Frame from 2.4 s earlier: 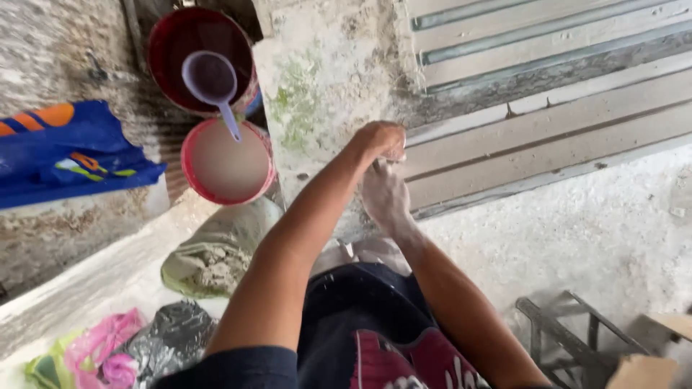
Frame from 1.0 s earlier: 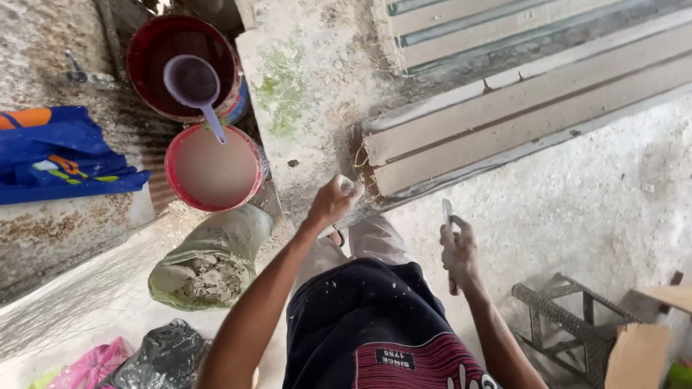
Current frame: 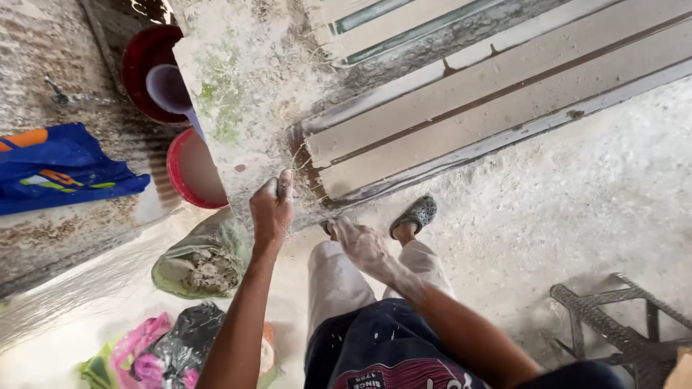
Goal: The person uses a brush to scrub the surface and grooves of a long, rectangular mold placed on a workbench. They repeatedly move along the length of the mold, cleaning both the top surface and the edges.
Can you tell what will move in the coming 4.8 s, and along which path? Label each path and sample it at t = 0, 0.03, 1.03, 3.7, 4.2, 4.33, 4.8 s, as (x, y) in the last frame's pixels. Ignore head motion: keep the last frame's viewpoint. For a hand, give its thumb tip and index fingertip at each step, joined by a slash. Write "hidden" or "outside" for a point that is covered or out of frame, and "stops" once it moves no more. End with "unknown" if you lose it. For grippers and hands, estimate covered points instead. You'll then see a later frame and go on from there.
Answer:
long metal scraping knife with a brown handle: (342, 225) (345, 228) (424, 206) outside outside outside outside
left hand: (290, 175)/(289, 190) (293, 178)/(291, 188) (409, 155)/(376, 119) unknown
right hand: (348, 233)/(344, 221) (351, 235)/(346, 218) (456, 180)/(456, 171) outside outside outside outside

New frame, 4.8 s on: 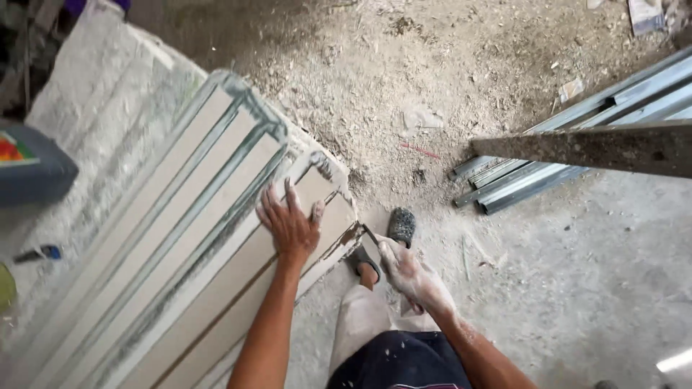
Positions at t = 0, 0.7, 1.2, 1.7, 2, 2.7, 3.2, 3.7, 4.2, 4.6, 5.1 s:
long metal scraping knife with a brown handle: (387, 257) (394, 254) (350, 191) (347, 212) (343, 203) (358, 207) (371, 220) (354, 190) (306, 179) (319, 172) (308, 190)
left hand: (320, 199)/(284, 175) (314, 183)/(276, 173) (315, 191)/(285, 172) (304, 195)/(281, 175) (305, 196)/(283, 177) (301, 197)/(279, 177) (310, 198)/(285, 176) (309, 190)/(287, 179) (219, 280)/(200, 299) (217, 286)/(201, 300) (226, 287)/(213, 301)
right hand: (379, 242)/(368, 230) (386, 235)/(385, 217) (358, 205)/(354, 187) (340, 210)/(341, 190) (335, 201)/(334, 185) (357, 199)/(359, 184) (368, 207)/(371, 205) (323, 161)/(319, 149) (329, 191)/(315, 180) (324, 168)/(323, 163) (313, 189)/(297, 201)

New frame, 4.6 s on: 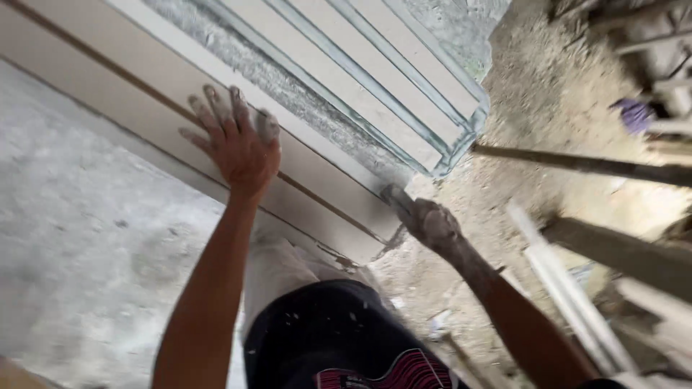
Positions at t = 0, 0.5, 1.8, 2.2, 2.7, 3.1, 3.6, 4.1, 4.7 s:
long metal scraping knife with a brown handle: (402, 207) (404, 216) (386, 198) (360, 185) (365, 192) (350, 166) (357, 170) (349, 172) (324, 148)
left hand: (270, 121)/(231, 90) (263, 128)/(228, 103) (264, 128)/(225, 99) (263, 131)/(231, 103) (261, 125)/(224, 99) (263, 126)/(223, 98) (264, 133)/(229, 105) (260, 131)/(222, 103) (254, 132)/(218, 111)
right hand: (414, 217)/(410, 209) (406, 220)/(386, 202) (383, 200)/(379, 179) (350, 185)/(342, 168) (367, 197)/(366, 179) (355, 157)/(337, 148) (353, 166)/(348, 151) (343, 175)/(334, 147) (327, 159)/(327, 138)

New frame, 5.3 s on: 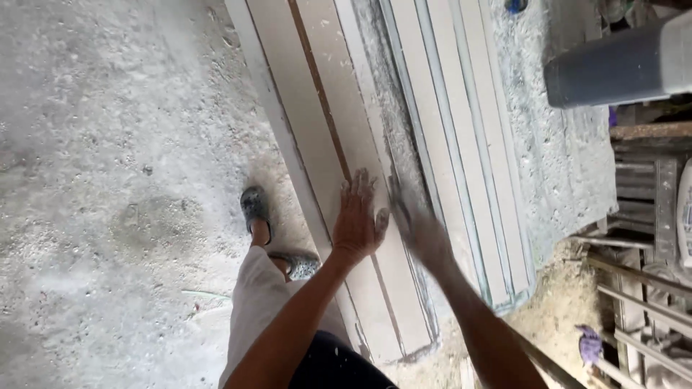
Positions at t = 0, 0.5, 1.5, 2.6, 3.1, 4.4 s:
long metal scraping knife with a brown handle: (400, 203) (399, 179) (381, 119) (367, 60) (353, 34) (361, 60)
left hand: (387, 209)/(373, 177) (359, 105)/(332, 70) (345, 75)/(324, 45) (343, 75)/(326, 48) (341, 73)/(321, 41) (340, 70)/(322, 32)
right hand: (401, 208)/(401, 197) (398, 206)/(401, 193) (385, 135)/(385, 131) (360, 65)/(363, 64) (347, 45)/(354, 28) (362, 75)/(368, 59)

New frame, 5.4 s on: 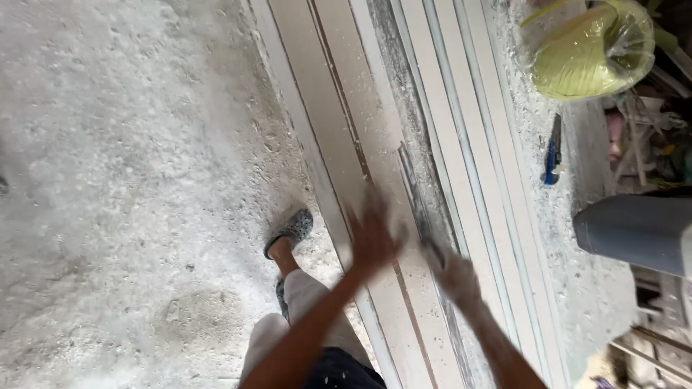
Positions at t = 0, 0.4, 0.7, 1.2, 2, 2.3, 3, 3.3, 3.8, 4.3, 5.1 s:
long metal scraping knife with a brown handle: (426, 232) (397, 124) (403, 151) (390, 121) (395, 118) (380, 65) (387, 37) (396, 107) (390, 94) (386, 94) outside
left hand: (396, 209)/(376, 176) (353, 53)/(327, 19) (351, 54)/(329, 23) (356, 60)/(333, 24) (346, 58)/(327, 32) (348, 58)/(328, 28) (346, 57)/(328, 30) (347, 58)/(328, 27) (344, 67)/(326, 42) (345, 64)/(326, 35) (343, 53)/(326, 11)
right hand: (425, 241)/(431, 220) (408, 156)/(407, 150) (402, 174)/(402, 163) (388, 121)/(390, 115) (396, 131)/(408, 111) (381, 73)/(383, 70) (374, 26)/(377, 30) (395, 108)/(395, 102) (384, 90)/(394, 78) (382, 95)/(398, 77) outside

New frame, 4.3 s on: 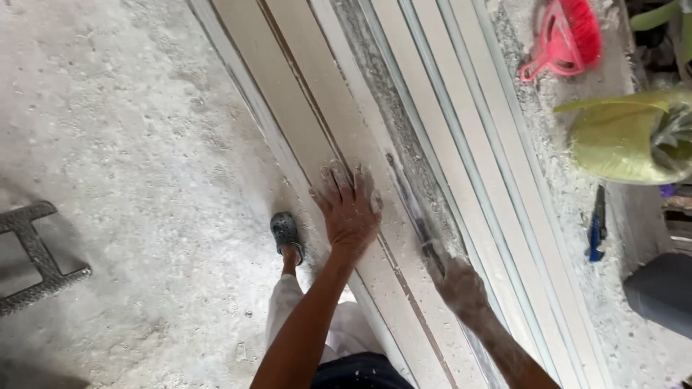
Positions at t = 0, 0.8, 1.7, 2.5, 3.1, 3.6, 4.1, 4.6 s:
long metal scraping knife with a brown handle: (422, 232) (359, 66) (382, 149) (382, 143) (395, 157) (382, 126) (334, 27) (329, 25)
left hand: (377, 195)/(354, 168) (374, 192)/(354, 158) (330, 95)/(308, 65) (331, 101)/(309, 73) (332, 103)/(311, 79) (328, 101)/(309, 74) (328, 104)/(312, 83) (327, 105)/(307, 73)
right hand: (419, 240)/(431, 207) (367, 99)/(364, 86) (382, 161)/(396, 147) (380, 153)/(390, 124) (397, 159)/(402, 146) (374, 119)/(385, 100) (328, 33)/(343, 27) (322, 36)/(334, 16)

